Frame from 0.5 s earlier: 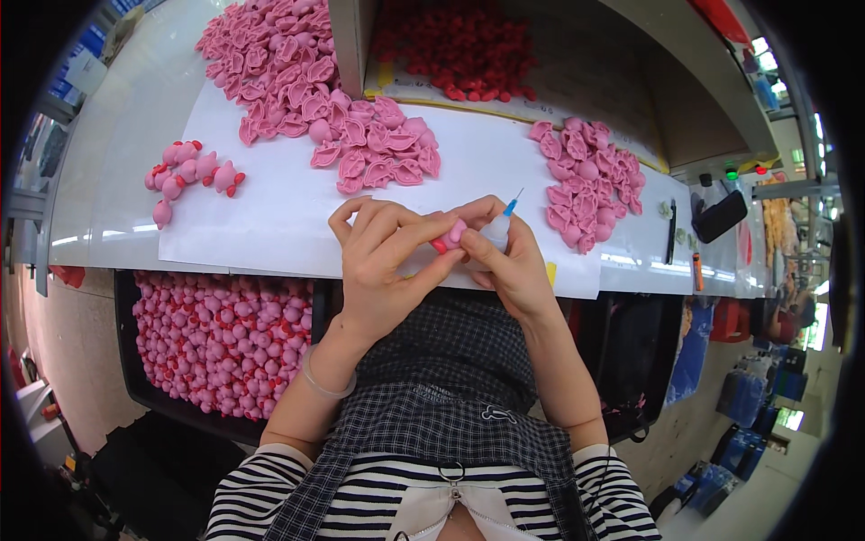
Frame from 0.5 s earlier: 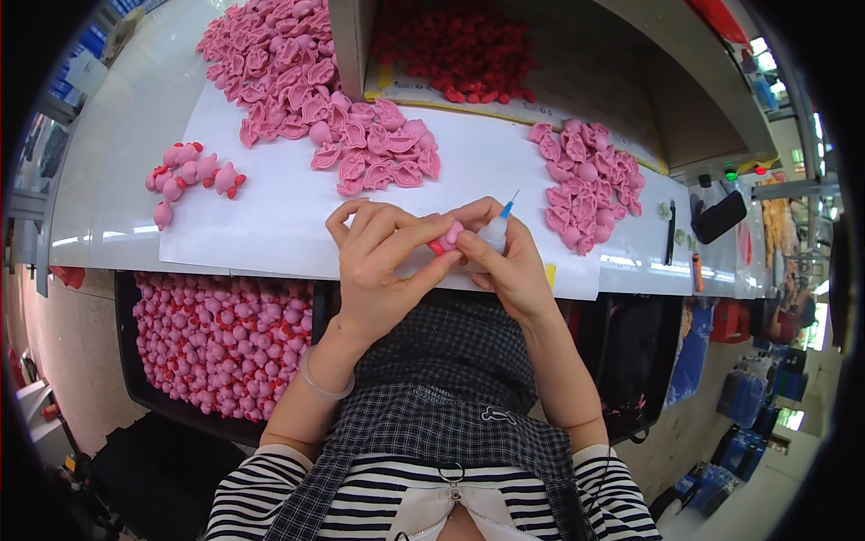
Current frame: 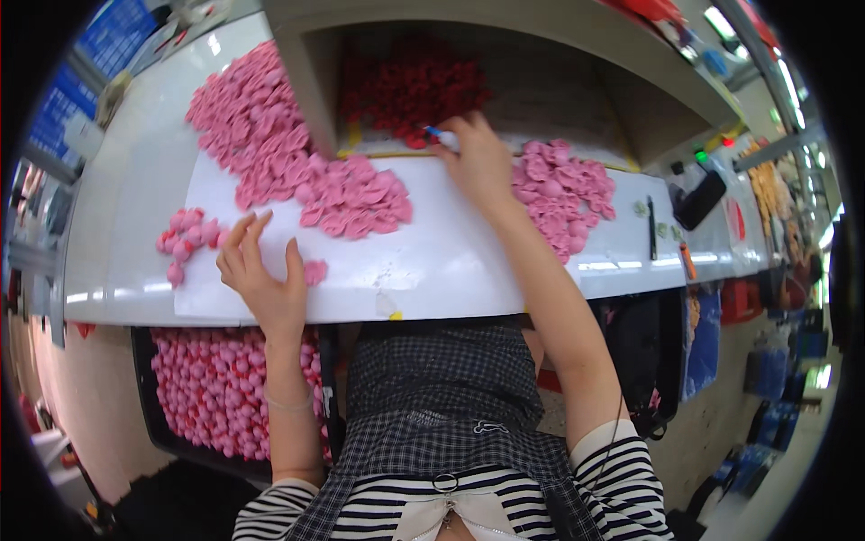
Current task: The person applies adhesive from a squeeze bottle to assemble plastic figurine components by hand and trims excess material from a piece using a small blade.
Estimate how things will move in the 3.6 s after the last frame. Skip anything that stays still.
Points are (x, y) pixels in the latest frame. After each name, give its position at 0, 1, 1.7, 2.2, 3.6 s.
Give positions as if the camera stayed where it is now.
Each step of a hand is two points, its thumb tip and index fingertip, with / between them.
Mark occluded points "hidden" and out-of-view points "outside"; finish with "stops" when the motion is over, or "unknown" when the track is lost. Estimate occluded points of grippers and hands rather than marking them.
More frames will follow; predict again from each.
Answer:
small glue bottle with blue nozzle: (445, 139) (464, 230) (464, 230) (464, 230) hidden
left hand: (282, 242)/(269, 220) (319, 252)/(319, 243) stops
right hand: (439, 145)/(446, 132) (651, 197)/(676, 200) (689, 203)/(691, 203) (691, 202)/(689, 204) unknown

